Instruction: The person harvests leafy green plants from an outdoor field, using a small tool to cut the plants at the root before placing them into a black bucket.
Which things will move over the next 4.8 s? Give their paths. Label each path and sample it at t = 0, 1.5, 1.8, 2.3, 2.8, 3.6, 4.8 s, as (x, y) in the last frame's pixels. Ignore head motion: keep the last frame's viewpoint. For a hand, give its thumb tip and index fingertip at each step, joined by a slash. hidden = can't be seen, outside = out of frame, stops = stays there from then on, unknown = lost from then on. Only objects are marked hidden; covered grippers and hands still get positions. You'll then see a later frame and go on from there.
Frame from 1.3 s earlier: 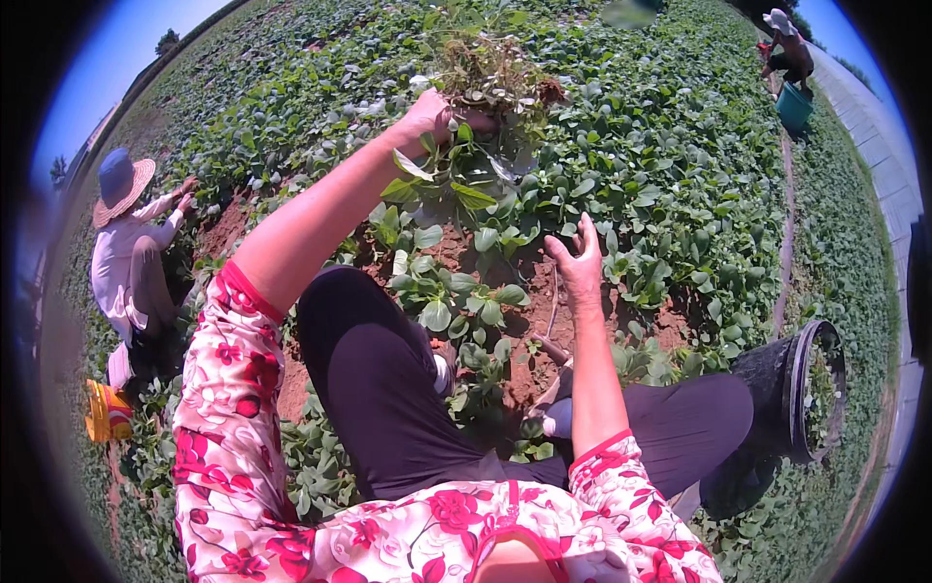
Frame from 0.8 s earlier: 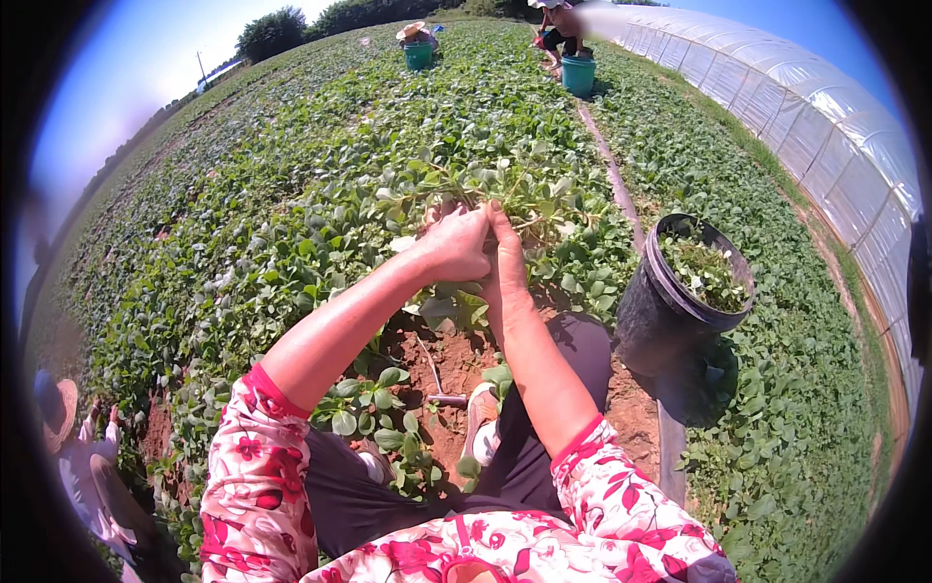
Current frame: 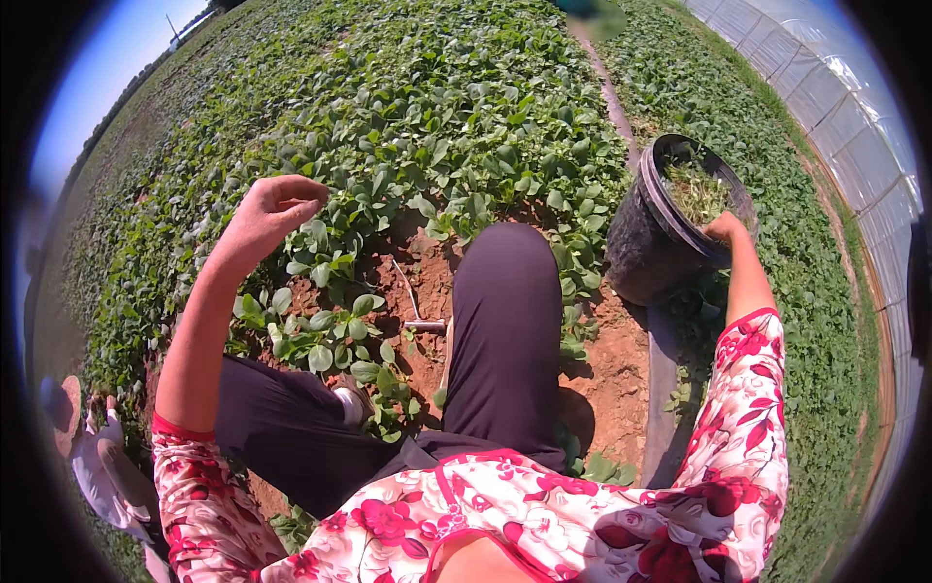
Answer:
metal weeding knife with T-handle: (414, 303) hidden hidden (415, 282) (397, 235) (415, 247) (406, 248)
left hand: (317, 205)/(326, 193) (294, 211)/(299, 193) (285, 205)/(290, 192) (279, 206)/(283, 192) (253, 204)/(255, 201) (297, 282)/(288, 279) (271, 310)/(272, 305)
right hand: (702, 234)/(711, 230) (428, 321)/(430, 309) (406, 276)/(414, 262) (418, 302)/(416, 277) (390, 255)/(403, 237) (406, 258)/(416, 230) (401, 257)/(404, 231)

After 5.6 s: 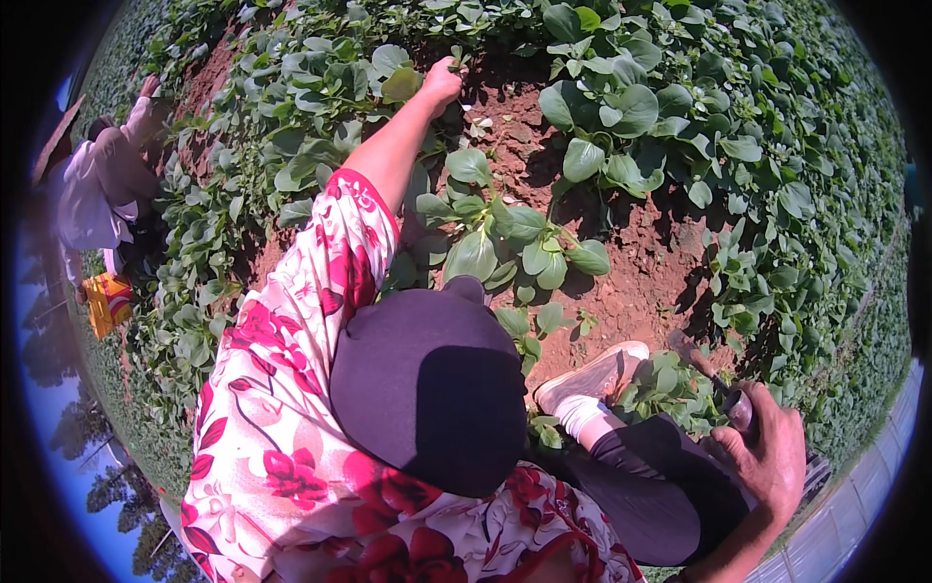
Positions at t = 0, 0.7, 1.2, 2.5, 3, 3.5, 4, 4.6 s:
metal weeding knife with T-handle: (721, 385) (720, 383) (716, 384) (704, 373) (712, 375) (720, 384) (825, 420) (837, 397)
small bunch of leafy sprigs: (457, 60) (510, 131) (508, 146) (385, 111) (398, 108) (410, 105) (892, 379) (882, 357)
left hand: (466, 73)/(466, 70) (508, 138)/(492, 128) (497, 156)/(503, 144) (385, 111)/(385, 111) (422, 126)/(411, 119) (394, 101)/(408, 94) (874, 444)/(867, 425) (870, 367)/(879, 333)
right hand: (712, 431)/(745, 391) (708, 431)/(742, 395) (706, 432)/(741, 393) (694, 422)/(746, 398) (697, 419)/(744, 390) (720, 424)/(754, 393) (851, 407)/(853, 379) (856, 390)/(871, 364)

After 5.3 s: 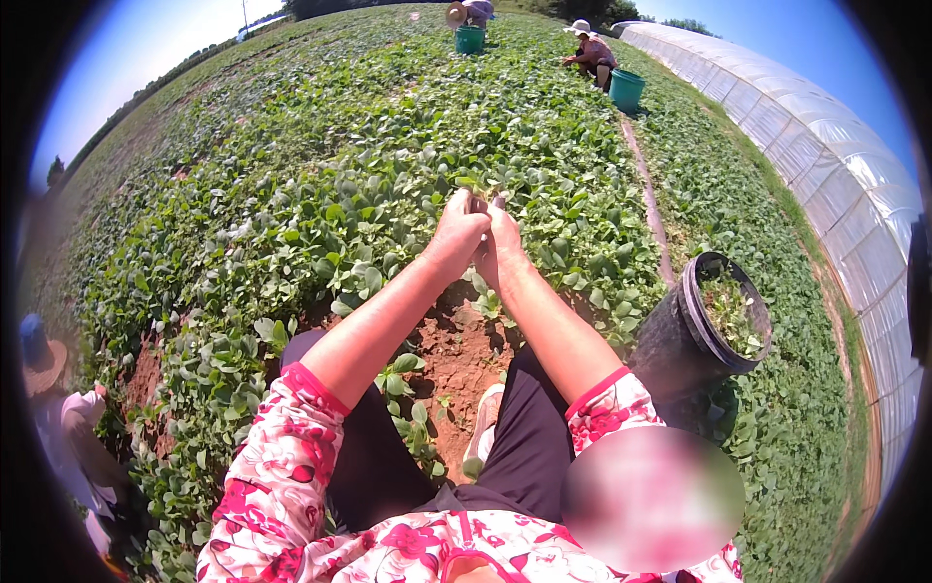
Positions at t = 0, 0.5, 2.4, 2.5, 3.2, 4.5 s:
metal weeding knife with T-handle: (497, 207) (527, 199) (291, 260) (287, 255) (280, 275) (279, 285)
pinch of tiny weeds: hidden hidden hidden hidden (487, 354) (485, 326)
left hand: (486, 224)/(489, 202) (531, 221)/(502, 184) (282, 237)/(297, 246) (279, 239)/(293, 249) (279, 251)/(283, 265) (280, 260)/(286, 274)
right hand: (480, 201)/(468, 200) (505, 191)/(503, 202) (528, 268)/(525, 268) (510, 276)/(506, 274) (492, 360)/(488, 354) (492, 323)/(493, 320)

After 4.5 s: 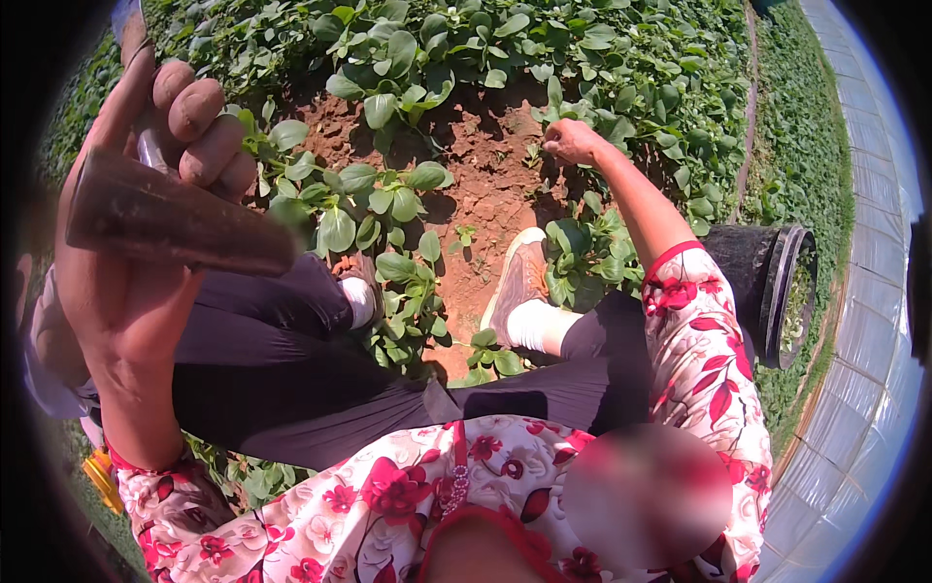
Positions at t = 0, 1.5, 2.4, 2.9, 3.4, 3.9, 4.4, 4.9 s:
metal weeding knife with T-handle: (150, 146) hidden hidden hidden hidden hidden hidden (226, 58)
pinch of tiny weeds: (540, 146) hidden hidden (537, 206) (507, 232) (471, 263) (471, 262) (827, 214)
left hand: (155, 67)/(161, 108) (115, 91)/(161, 70) unknown
right hand: (552, 147)/(553, 141) (541, 217)/(549, 212) (566, 215)/(569, 205) (551, 215)/(557, 207) (485, 261)/(493, 257) (466, 265)/(489, 253) (472, 269)/(487, 265) (826, 210)/(822, 220)

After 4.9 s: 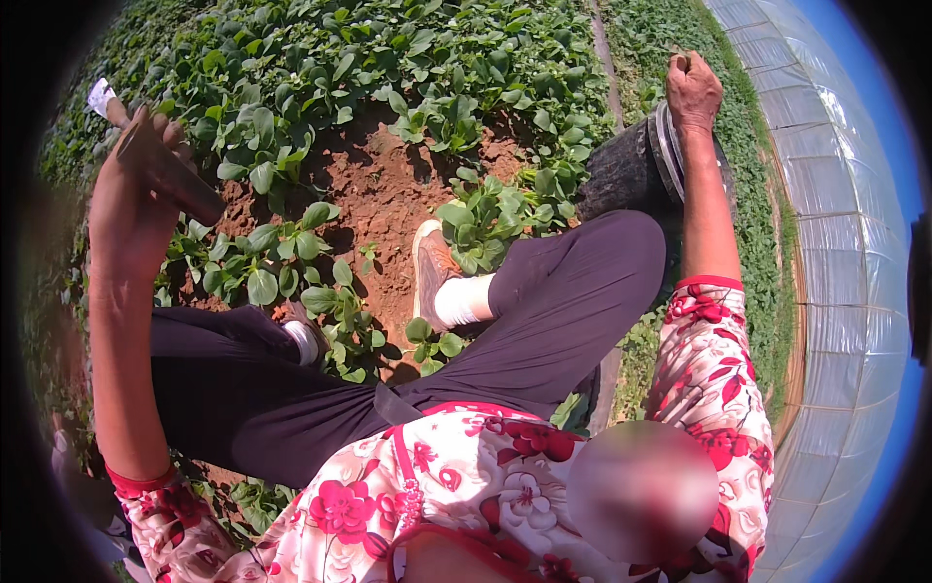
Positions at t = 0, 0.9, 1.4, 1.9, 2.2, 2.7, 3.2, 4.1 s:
metal weeding knife with T-handle: (143, 143) (198, 85) (286, 95) (315, 122) (322, 158) (289, 221) (278, 227) outside
small folding stool: hidden hidden (420, 389) (388, 413) (401, 332) (443, 156) (356, 196) (384, 187)
left hand: (141, 125)/(161, 118) (199, 91)/(206, 118) (287, 104)/(294, 112) (324, 130)/(333, 139) (341, 164)/(349, 175) (313, 223)/(326, 233) (304, 229)/(318, 235) outside/(519, 9)
right hand: (676, 55)/(680, 67) (482, 343)/(476, 337) (401, 288)/(408, 284) (427, 381)/(439, 373) (557, 499)/(569, 479) (516, 171)/(506, 156) (384, 189)/(374, 188) outside

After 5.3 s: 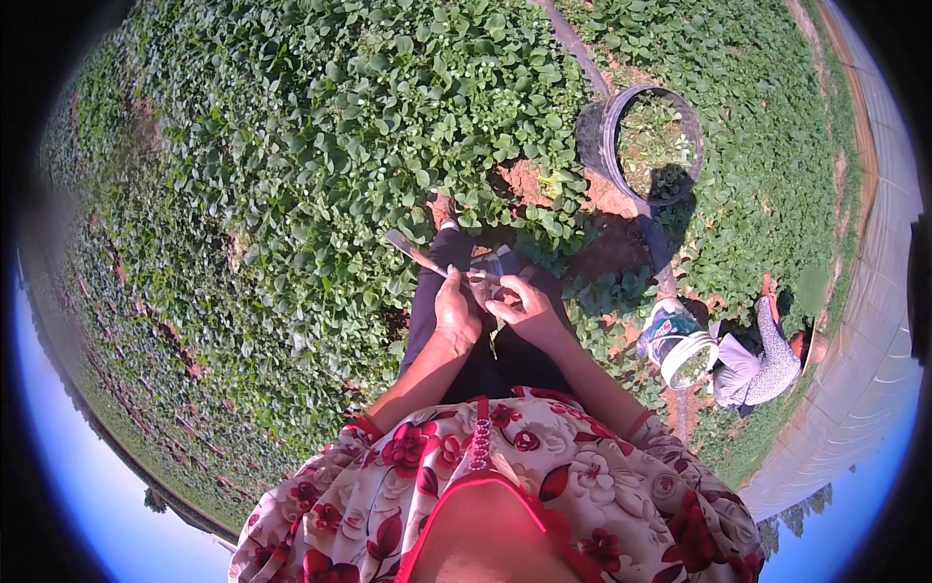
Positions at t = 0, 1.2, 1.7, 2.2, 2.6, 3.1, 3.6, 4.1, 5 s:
black bucket: (644, 146) (640, 150) (644, 143) (644, 137) (646, 89) (598, 5) outside (566, 10) hidden
metal weeding knife with T-handle: (434, 265) (427, 237) (436, 193) (450, 182) (425, 197) (438, 214) (441, 229) (396, 221) (464, 92)
left hand: (452, 268)/(474, 271) (435, 241)/(452, 245) (447, 200)/(466, 207) (463, 188)/(478, 193) (441, 203)/(458, 205) (454, 214)/(469, 218) (451, 229)/(466, 231) (407, 223)/(420, 225) (447, 119)/(454, 120)
right hand: (490, 306)/(495, 282) (596, 120)/(599, 118) (601, 118)/(607, 111) (693, 131)/(697, 133) (677, 82)/(688, 92) (633, 5)/(650, 18) outside (574, 49)/(577, 44) (477, 98)/(478, 95)

